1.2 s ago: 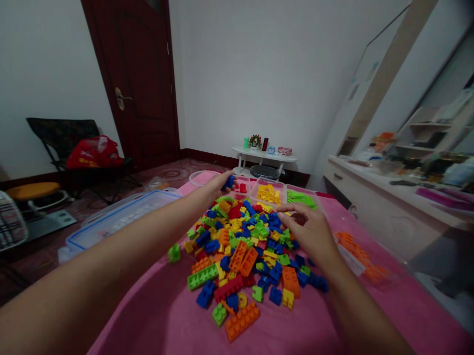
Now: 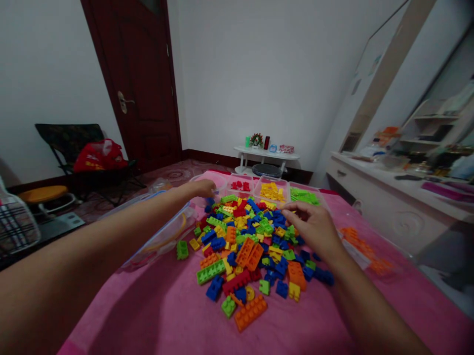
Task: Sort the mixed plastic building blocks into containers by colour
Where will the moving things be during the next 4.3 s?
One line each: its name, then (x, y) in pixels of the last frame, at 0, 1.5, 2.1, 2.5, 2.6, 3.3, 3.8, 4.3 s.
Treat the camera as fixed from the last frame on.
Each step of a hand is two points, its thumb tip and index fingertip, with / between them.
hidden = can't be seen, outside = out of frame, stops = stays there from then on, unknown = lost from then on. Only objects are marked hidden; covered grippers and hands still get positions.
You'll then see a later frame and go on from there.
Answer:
long green block: (230, 199) (236, 202) (260, 210) (276, 219) (280, 219) (296, 202) (303, 194) hidden
left hand: (216, 199)/(217, 196) (232, 206)/(236, 198) (262, 206)/(262, 201) (273, 220)/(272, 208) (275, 221)/(274, 210) (278, 240)/(274, 223) stops
right hand: (284, 211)/(280, 211) (292, 240)/(285, 220) (287, 230)/(287, 221) (270, 224)/(266, 212) (272, 222)/(267, 219) (286, 212)/(286, 211) (297, 184)/(302, 190) (301, 185)/(304, 181)

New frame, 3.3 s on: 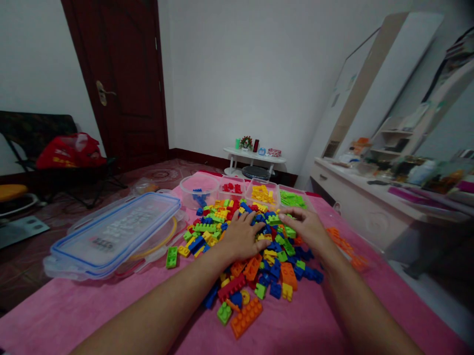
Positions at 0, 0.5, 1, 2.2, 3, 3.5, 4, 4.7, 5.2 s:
long green block: (287, 205) (293, 197) hidden hidden hidden hidden hidden hidden hidden
blue block: hidden hidden hidden (268, 226) (262, 220) (226, 208) (201, 200) hidden hidden
left hand: (272, 243)/(267, 226) (272, 241)/(266, 223) (272, 241)/(266, 224) (260, 228)/(257, 232) (256, 201)/(267, 214) unknown
right hand: (280, 216)/(279, 214) (288, 188)/(292, 193) (291, 189)/(293, 186) (279, 227)/(274, 223) (265, 214)/(261, 204) (273, 208)/(269, 207) (255, 248)/(247, 245) (274, 275)/(265, 275) (246, 298)/(238, 287)

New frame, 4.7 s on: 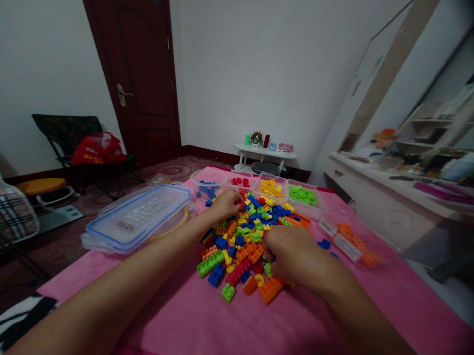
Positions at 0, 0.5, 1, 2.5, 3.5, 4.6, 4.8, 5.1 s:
red block: (240, 202) (244, 200) (242, 205) (243, 207) (262, 201) (238, 179) hidden hidden
left hand: (240, 205)/(242, 203) (241, 203)/(247, 200) (244, 198)/(246, 197) (246, 218)/(242, 212) (265, 205)/(263, 202) (241, 173)/(238, 169) (231, 187)/(229, 188) (221, 192)/(225, 184)
right hand: (276, 261)/(268, 260) (249, 279)/(242, 269) (259, 264)/(246, 262) (273, 216)/(268, 213) (287, 203)/(282, 204) (280, 207)/(276, 208) (277, 208)/(274, 209) (273, 209)/(268, 211)

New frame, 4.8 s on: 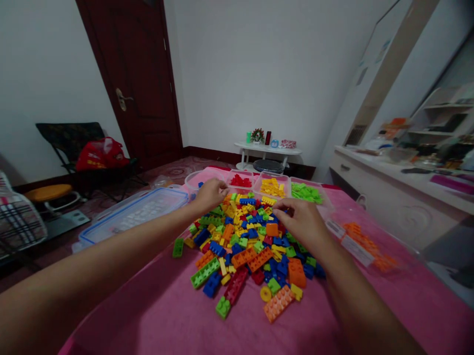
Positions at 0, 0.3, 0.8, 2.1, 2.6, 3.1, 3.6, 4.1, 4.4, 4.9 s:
flat green block: (178, 248) (178, 248) (178, 248) (178, 248) (178, 248) (178, 248) (178, 248) (197, 235) (215, 246) (217, 249)
left hand: (228, 188)/(226, 189) (218, 193)/(222, 185) (211, 190)/(218, 185) (217, 273)/(236, 235) (225, 214)/(227, 200) (234, 211)/(235, 204) (219, 223)/(223, 213) (189, 250)/(199, 243) (215, 238)/(219, 221) (228, 214)/(229, 205)
right hand: (277, 210)/(273, 212) (273, 212)/(267, 214) (270, 215)/(265, 217) (236, 251)/(231, 233) (262, 225)/(260, 219) (260, 221)/(256, 219) (259, 222)/(254, 222) (258, 224)/(252, 224) stops

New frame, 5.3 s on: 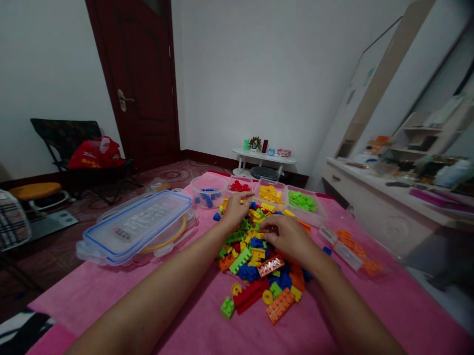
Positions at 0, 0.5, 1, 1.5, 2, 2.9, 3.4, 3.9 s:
long blue block: (253, 205) (254, 203) (277, 210) (264, 213) (206, 183) (211, 187) stops
small blue block: hidden hidden hidden hidden hidden (268, 222) (270, 216) (216, 180)
left hand: (251, 201)/(256, 194) (252, 203)/(255, 200) (274, 210)/(275, 210) (272, 202)/(270, 201) (230, 192)/(228, 186) (266, 224)/(273, 220) (279, 204)/(281, 211) (217, 169)/(218, 168)
right hand: (267, 234)/(259, 229) (263, 231)/(262, 227) (272, 211)/(272, 207) (271, 213)/(275, 199) (277, 212)/(275, 204) (287, 240)/(283, 238) (281, 212)/(276, 206) (279, 210)/(274, 207)

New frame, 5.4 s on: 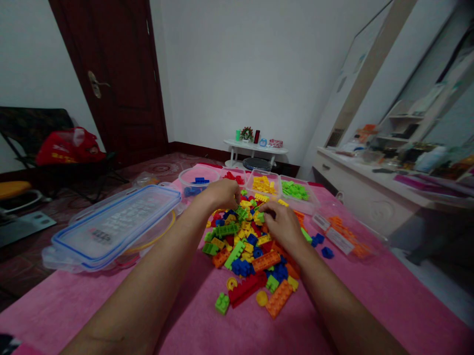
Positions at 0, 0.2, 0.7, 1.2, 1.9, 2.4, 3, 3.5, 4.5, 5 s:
small green block: (259, 217) (257, 210) (267, 200) (300, 188) hidden hidden hidden hidden hidden hidden
small green block: hidden hidden hidden hidden (293, 219) (273, 208) (275, 199) (271, 202) hidden hidden
long orange block: (267, 261) (267, 261) (267, 261) (267, 261) (267, 261) (267, 261) (267, 261) (267, 261) (276, 255) (280, 201)
left hand: (234, 207)/(239, 205) (249, 213)/(250, 209) (257, 194)/(254, 197) (248, 197)/(248, 197) (233, 216)/(231, 212) (241, 219)/(241, 215) (274, 201)/(268, 202) (253, 177)/(251, 181) (272, 270)/(269, 258) (282, 203)/(278, 198)
right hand: (268, 214)/(258, 211) (262, 208)/(258, 206) (266, 204)/(269, 206) (297, 187)/(298, 185) (289, 230)/(290, 218) (271, 218)/(267, 201) (266, 203)/(266, 199) (264, 205)/(268, 208) (298, 213)/(296, 209) (290, 207)/(288, 196)

